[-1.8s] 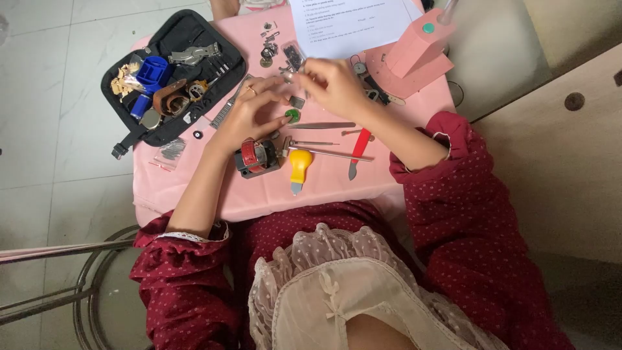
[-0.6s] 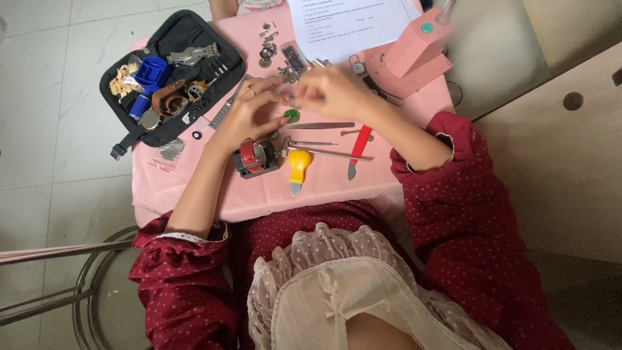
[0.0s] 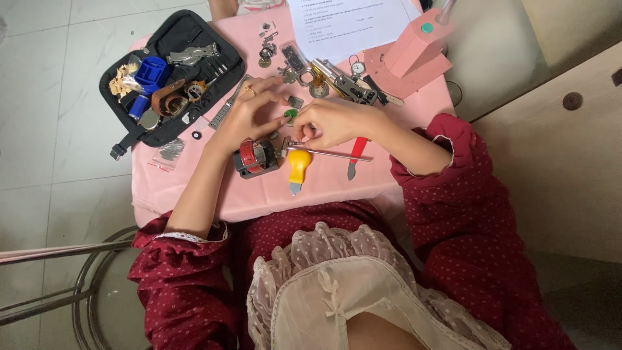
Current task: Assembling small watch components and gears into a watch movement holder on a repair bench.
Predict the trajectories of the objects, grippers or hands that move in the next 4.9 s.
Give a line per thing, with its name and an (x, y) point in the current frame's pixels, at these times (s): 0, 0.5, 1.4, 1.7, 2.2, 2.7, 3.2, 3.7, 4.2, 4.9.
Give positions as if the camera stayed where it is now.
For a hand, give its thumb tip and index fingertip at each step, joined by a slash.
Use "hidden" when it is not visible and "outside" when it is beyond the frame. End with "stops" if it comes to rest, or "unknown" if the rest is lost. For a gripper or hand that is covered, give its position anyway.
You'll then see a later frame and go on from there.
thin silver precision screwdriver: (299, 143) (299, 142) (290, 92) (290, 100) (290, 90) stops
right hand: (309, 147)/(306, 141) (309, 149)/(307, 144) (294, 101)/(292, 95) (296, 107)/(290, 102) (297, 101)/(293, 98) (294, 95)/(295, 85) (292, 96)/(295, 86) (293, 97)/(294, 85) (292, 98)/(293, 87) (293, 101)/(294, 90)

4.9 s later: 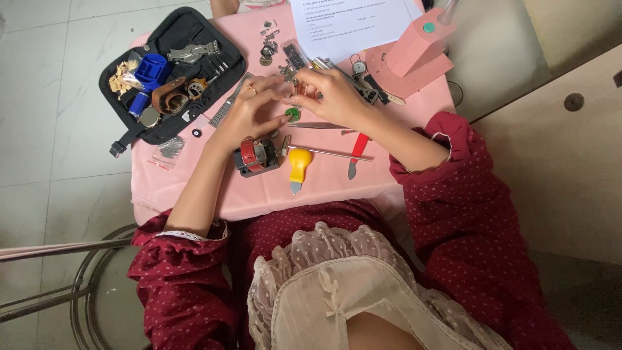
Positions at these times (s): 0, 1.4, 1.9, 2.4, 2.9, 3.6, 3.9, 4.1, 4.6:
right hand: (294, 99)/(295, 89) (292, 99)/(298, 97) (291, 101)/(299, 96) (294, 101)/(298, 96) (291, 102)/(295, 101) (292, 98)/(273, 81) stops

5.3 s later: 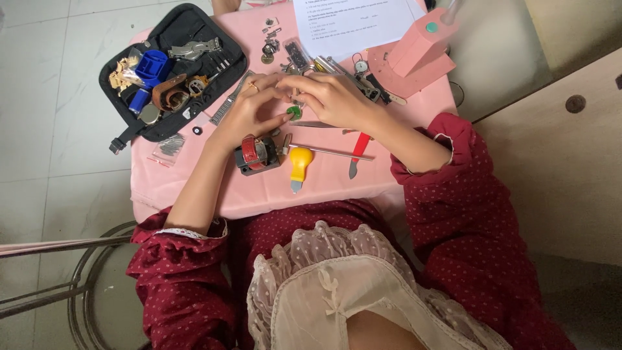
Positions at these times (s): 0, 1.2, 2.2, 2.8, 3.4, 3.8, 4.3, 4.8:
metal tweezers: (316, 124) (316, 124) hidden (299, 126) (303, 122) (306, 120) (302, 98) (299, 96)
thin silver precision screwdriver: (295, 94) (297, 89) (293, 118) (302, 127) (311, 136) stops
right hand: (298, 96)/(280, 81) (290, 91)/(277, 71) (301, 128)/(277, 112) (305, 134)/(286, 124) (307, 131)/(313, 120) (308, 128)/(313, 121) (301, 105)/(297, 95) (295, 100)/(282, 84)

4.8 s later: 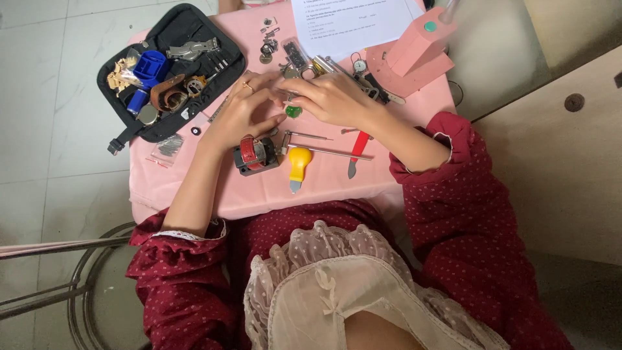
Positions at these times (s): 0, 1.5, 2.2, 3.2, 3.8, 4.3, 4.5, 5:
left hand: (283, 120)/(281, 105) (287, 119)/(280, 97) (285, 117)/(281, 92) (285, 115)/(281, 90) (279, 114)/(276, 87) (280, 112)/(278, 85) (280, 112)/(278, 86) (273, 104)/(270, 81)
right hand: (293, 100)/(280, 84) (297, 99)/(302, 94) (292, 107)/(297, 100) (292, 109)/(294, 100) (293, 109)/(295, 101) (293, 106)/(297, 100) stops

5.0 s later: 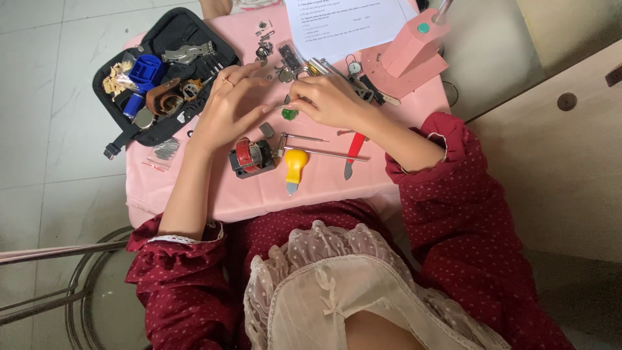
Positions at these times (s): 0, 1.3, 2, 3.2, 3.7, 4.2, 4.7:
metal tweezers: (290, 106) (290, 104) (307, 84) (308, 85) (307, 86) stops
left hand: (269, 106)/(266, 84) (271, 109)/(266, 83) (277, 115)/(277, 99) (281, 123)/(281, 105) (281, 123)/(278, 105) (280, 122)/(281, 100) (280, 121)/(283, 96)
right hand: (291, 102)/(297, 101) (292, 101)/(297, 99) (295, 92)/(306, 81) stops

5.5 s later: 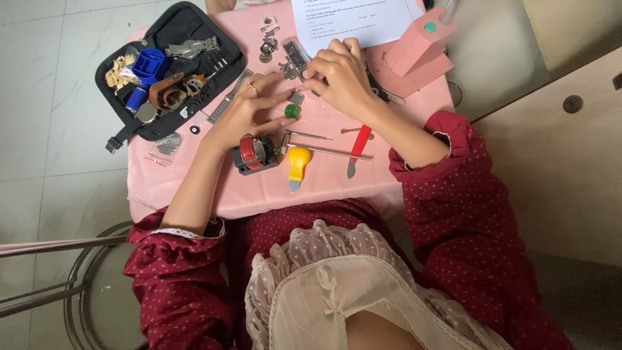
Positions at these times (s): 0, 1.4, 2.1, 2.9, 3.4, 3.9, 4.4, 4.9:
left hand: (287, 122)/(292, 95) (284, 120)/(286, 101) (285, 122)/(283, 105) (281, 99)/(284, 107) (281, 98)/(282, 104) (280, 97)/(280, 104) (274, 92)/(286, 99) (278, 94)/(284, 104)
right hand: (299, 83)/(311, 78) (299, 94)/(311, 88) (303, 100)/(313, 94) (286, 88)/(298, 82) stops

